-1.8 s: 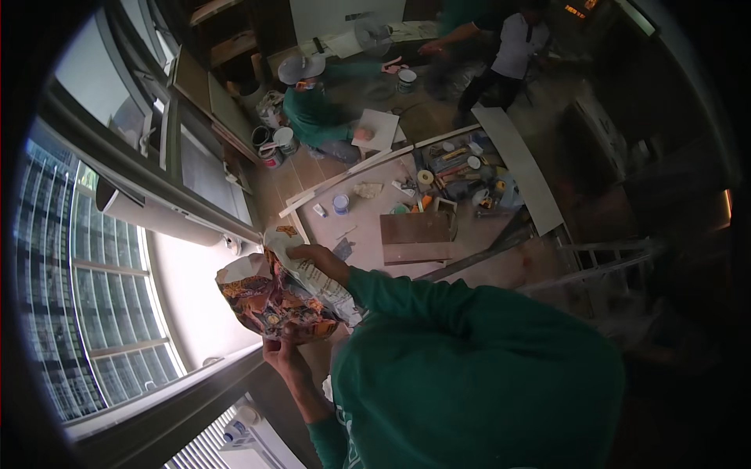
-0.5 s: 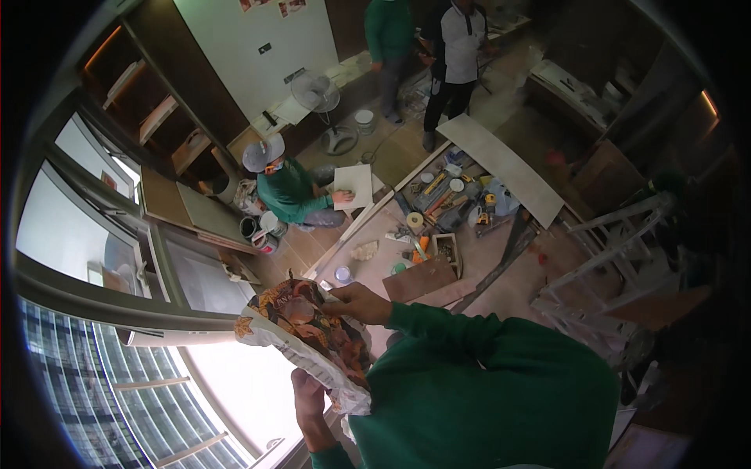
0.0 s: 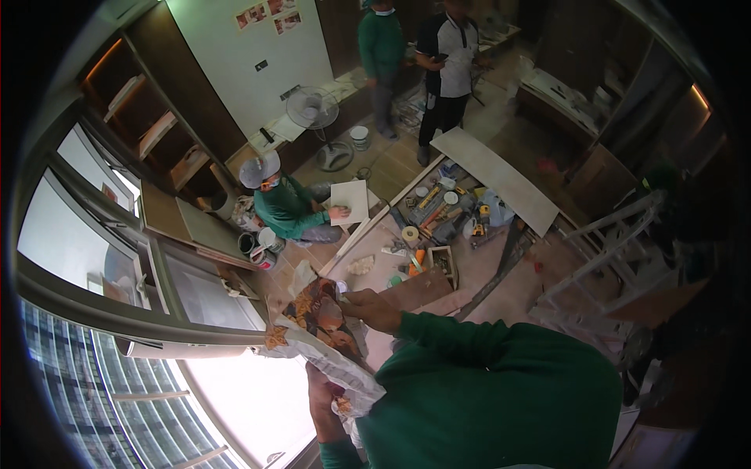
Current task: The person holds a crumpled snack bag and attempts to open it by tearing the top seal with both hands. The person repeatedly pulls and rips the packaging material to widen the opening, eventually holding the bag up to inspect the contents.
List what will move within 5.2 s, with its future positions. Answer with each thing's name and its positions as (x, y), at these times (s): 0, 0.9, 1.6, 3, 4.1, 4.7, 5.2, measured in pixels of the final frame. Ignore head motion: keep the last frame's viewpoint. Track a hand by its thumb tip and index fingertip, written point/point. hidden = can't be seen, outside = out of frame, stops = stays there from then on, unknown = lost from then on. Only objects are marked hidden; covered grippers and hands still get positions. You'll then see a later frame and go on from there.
crumpled red and white printed paper bag: (323, 340) (324, 294) (313, 298) (323, 303) (349, 334) (315, 317) (324, 305)
left hand: (326, 364)/(331, 357) (316, 357)/(305, 343) (281, 352)/(275, 346) (291, 360)/(291, 356) (299, 337)/(296, 333) (289, 329)/(287, 325) (300, 322)/(310, 317)
right hand: (335, 306)/(329, 308) (357, 261)/(349, 268) (371, 257)/(369, 241) (345, 231)/(342, 231) (335, 277)/(334, 275) (335, 285)/(336, 269) (324, 311)/(324, 304)

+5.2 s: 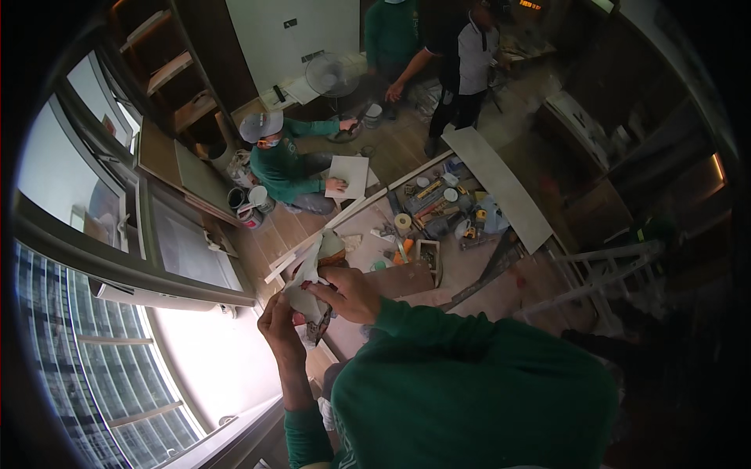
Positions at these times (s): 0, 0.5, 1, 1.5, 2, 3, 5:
crumpled red and white printed paper bag: (311, 281) (298, 294) (291, 288) (319, 278) (291, 318) (267, 326) (275, 340)
left hand: (283, 295)/(294, 291) (276, 311)/(287, 304) (245, 315)/(252, 306) (239, 305)/(272, 306) (233, 299)/(236, 288) (235, 327)/(236, 312) (220, 315)/(212, 307)
right hand: (311, 288)/(311, 280) (313, 307)/(308, 292) (322, 296)/(305, 286) (362, 256)/(350, 242) (357, 325)/(346, 328) (239, 277)/(235, 275) (236, 300)/(215, 286)

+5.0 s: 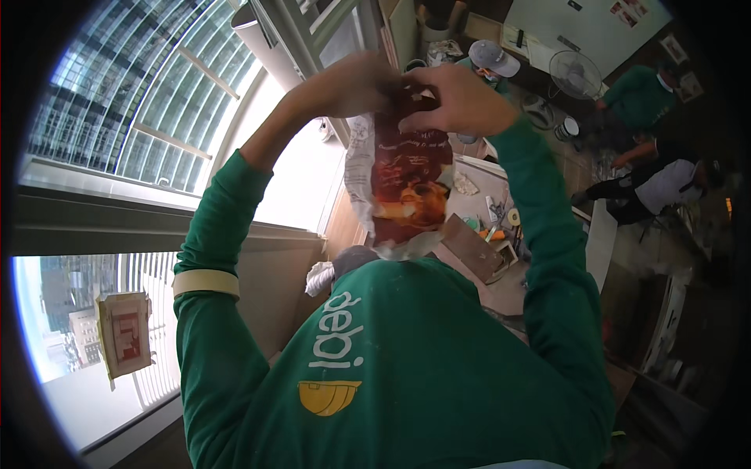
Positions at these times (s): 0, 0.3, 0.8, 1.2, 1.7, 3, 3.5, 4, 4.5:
crumpled red and white printed paper bag: (401, 176) (414, 155) (397, 158) (410, 146) (401, 149) (422, 195) (424, 196) (433, 197) (437, 205)
left hand: (387, 109)/(384, 98) (359, 116)/(369, 96) (384, 104)/(383, 92) (369, 104)/(371, 99) (383, 114)/(382, 111) (387, 151)/(383, 149) (391, 162)/(394, 158) (404, 159)/(406, 155) (405, 176)/(399, 168)
right hand: (414, 115)/(407, 89) (423, 118)/(410, 98) (424, 101)/(425, 95) (457, 98)/(455, 97) (400, 112)/(396, 100) (398, 163)/(400, 158) (409, 170)/(401, 161) (416, 160)/(411, 152) (415, 183)/(417, 177)

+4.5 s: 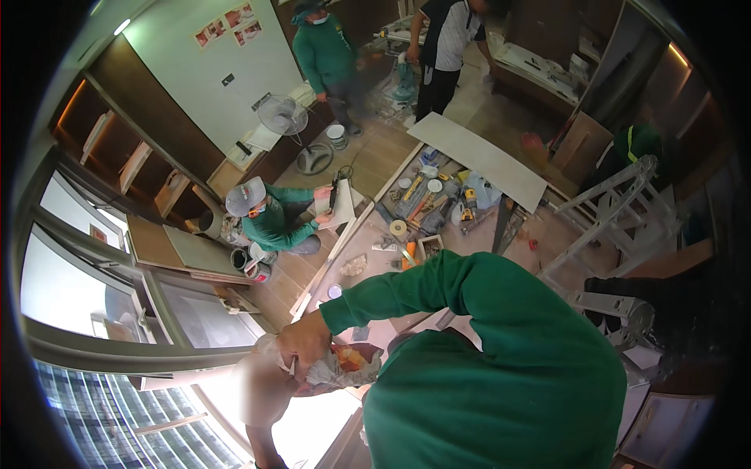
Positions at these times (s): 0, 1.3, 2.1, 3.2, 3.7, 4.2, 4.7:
crumpled red and white printed paper bag: (329, 367) (306, 390) (318, 390) (319, 371) (327, 376) (340, 383) (341, 355)
left hand: (298, 384)/(291, 385) (279, 385)/(275, 381) (282, 409)/(282, 408) (299, 381)/(294, 371) (308, 385)/(298, 377) (316, 398)/(314, 393) (318, 356)/(314, 348)
right hand: (302, 385)/(302, 375) (288, 383)/(282, 376) (297, 394)/(281, 389) (314, 368)/(309, 360) (307, 380)/(299, 375) (329, 396)/(314, 388) (337, 351)/(328, 340)

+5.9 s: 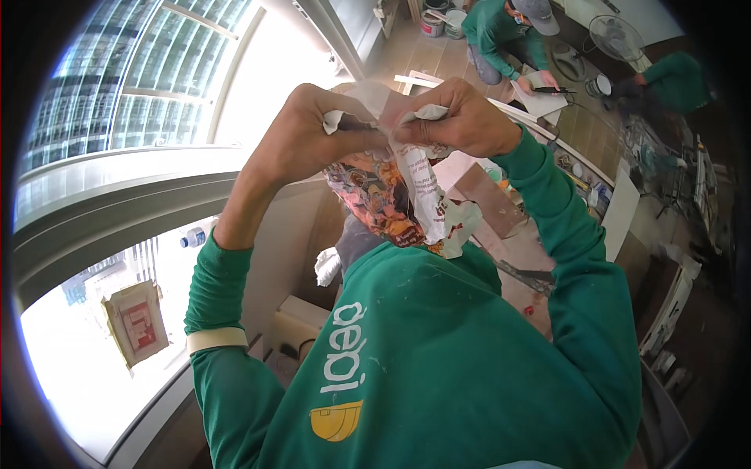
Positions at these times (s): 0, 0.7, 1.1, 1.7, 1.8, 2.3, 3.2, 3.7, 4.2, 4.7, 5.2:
crumpled red and white printed paper bag: (397, 182) (361, 208) (352, 205) (346, 201) (343, 201) (345, 204) (334, 214) (329, 172) (349, 166) (348, 169) (358, 186)
left hand: (378, 145)/(372, 130) (343, 187)/(341, 163) (329, 188)/(313, 158) (324, 183)/(311, 161) (320, 183)/(307, 166) (314, 181)/(301, 170) (261, 248)/(258, 213) (251, 173)/(254, 140) (334, 188)/(342, 171) (354, 161)/(364, 156) (337, 175)/(346, 169)
right hand: (404, 138)/(397, 132) (372, 172)/(365, 164) (360, 156)/(355, 150) (360, 171)/(362, 155) (358, 170)/(361, 156) (352, 165)/(353, 158) (363, 160)/(365, 154) (357, 159)/(357, 148) (362, 146)/(361, 141) (393, 140)/(358, 115) (376, 170)/(372, 162)

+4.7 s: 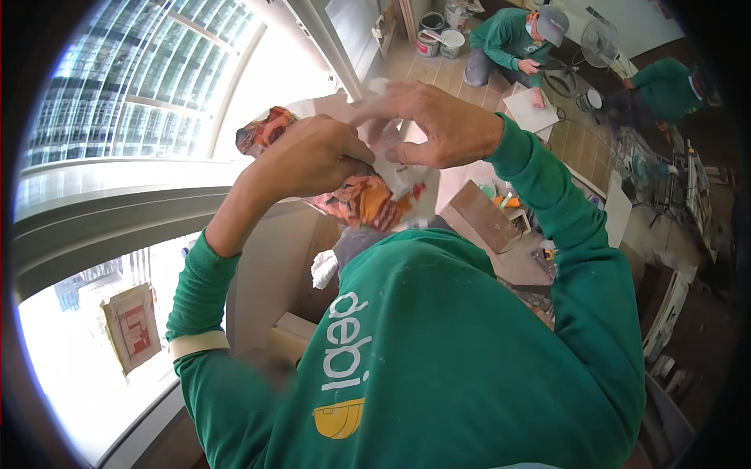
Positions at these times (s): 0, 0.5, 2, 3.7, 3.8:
crumpled red and white printed paper bag: (352, 176) (360, 192) (356, 233) (361, 220) (361, 220)
left hand: (358, 170)/(367, 165) (341, 182)/(349, 177) (364, 225)/(365, 212) (342, 245)/(343, 236) (342, 246)/(342, 237)
right hand: (394, 149)/(363, 127) (377, 178)/(374, 171) (389, 191)/(387, 188) (416, 238)/(408, 222) (416, 236)/(408, 220)

